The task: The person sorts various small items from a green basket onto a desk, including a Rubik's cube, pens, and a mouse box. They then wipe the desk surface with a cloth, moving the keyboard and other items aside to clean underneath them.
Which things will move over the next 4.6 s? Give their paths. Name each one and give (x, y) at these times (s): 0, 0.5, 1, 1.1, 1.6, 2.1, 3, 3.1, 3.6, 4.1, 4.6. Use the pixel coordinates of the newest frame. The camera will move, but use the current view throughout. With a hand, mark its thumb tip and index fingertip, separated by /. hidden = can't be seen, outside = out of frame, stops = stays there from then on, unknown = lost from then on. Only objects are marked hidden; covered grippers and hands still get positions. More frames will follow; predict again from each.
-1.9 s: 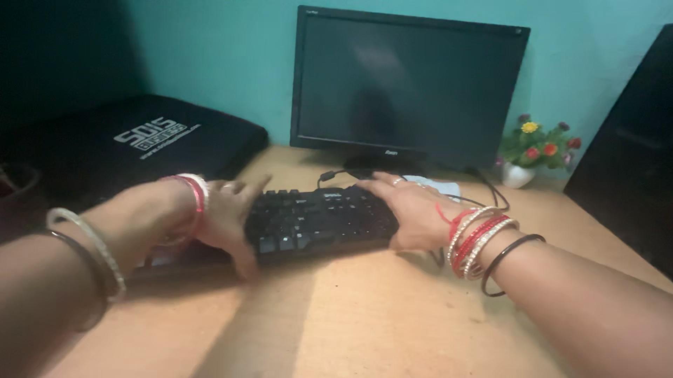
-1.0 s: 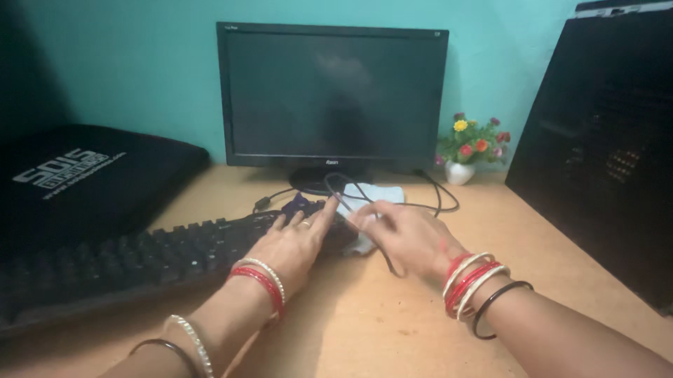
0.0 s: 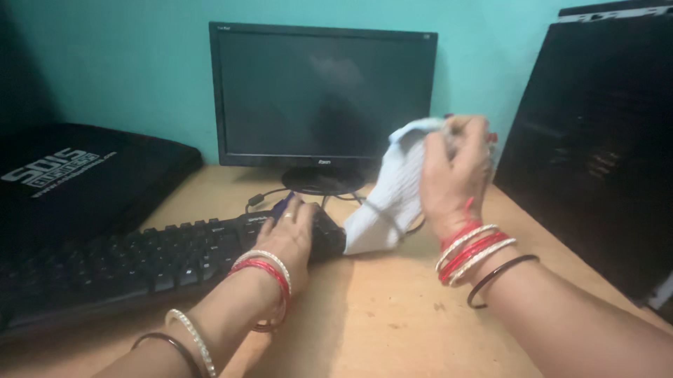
black keyboard: (168, 259) (210, 253) stops
light blue cloth: (402, 187) (471, 242) (433, 259) (436, 264) (426, 223) (466, 230) (623, 316) (640, 330) outside outside outside
black cable: (384, 214) (409, 212) (427, 202) (434, 205) (401, 185) (421, 212) (412, 216) stops
left hand: (292, 263)/(313, 205) (393, 235)/(381, 203) (383, 234)/(388, 217) (383, 235)/(386, 214) (401, 198)/(403, 188) (384, 233)/(399, 196) (605, 352)/(618, 319) outside/(646, 332) outside outside outside
right hand: (437, 129)/(447, 125) (457, 156)/(471, 138) (447, 275)/(424, 244) (441, 276)/(423, 240) (410, 228)/(403, 199) (455, 231)/(469, 215) (605, 348)/(625, 306) outside/(641, 329) outside outside outside

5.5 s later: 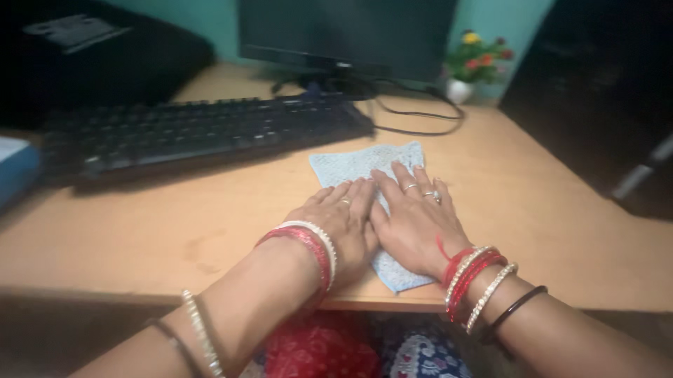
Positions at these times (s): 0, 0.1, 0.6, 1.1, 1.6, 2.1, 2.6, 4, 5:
light blue cloth: (376, 200) (340, 205) (201, 254) (66, 312) outside outside outside (255, 201) (429, 164)
left hand: (374, 223)/(367, 181) (337, 230)/(329, 184) (177, 278)/(173, 227) (11, 336)/(28, 288) outside outside outside (274, 217)/(281, 186) (415, 161)/(421, 145)
right hand: (372, 203)/(378, 172) (335, 211)/(341, 172) (190, 250)/(203, 196) (46, 357)/(45, 290) unknown

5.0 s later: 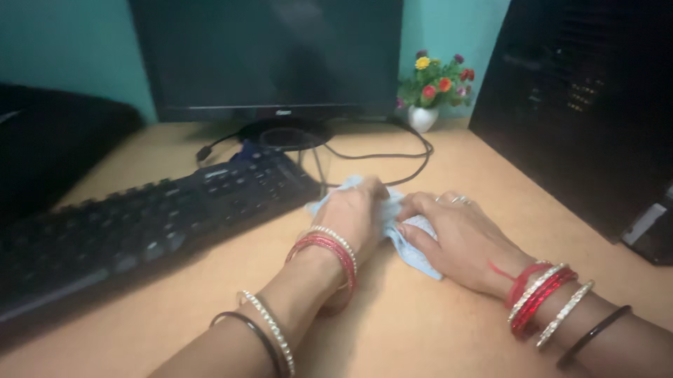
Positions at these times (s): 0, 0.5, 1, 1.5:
light blue cloth: (387, 220) (454, 195) (488, 182) (438, 175)
black cable: (373, 160) (409, 152) (427, 153) (396, 128)
left hand: (370, 218)/(377, 197) (403, 174)/(399, 162) (436, 173)/(428, 155) (380, 136)/(389, 147)
right hand: (407, 231)/(409, 213) (447, 206)/(428, 180) (463, 189)/(482, 171) (426, 185)/(411, 164)

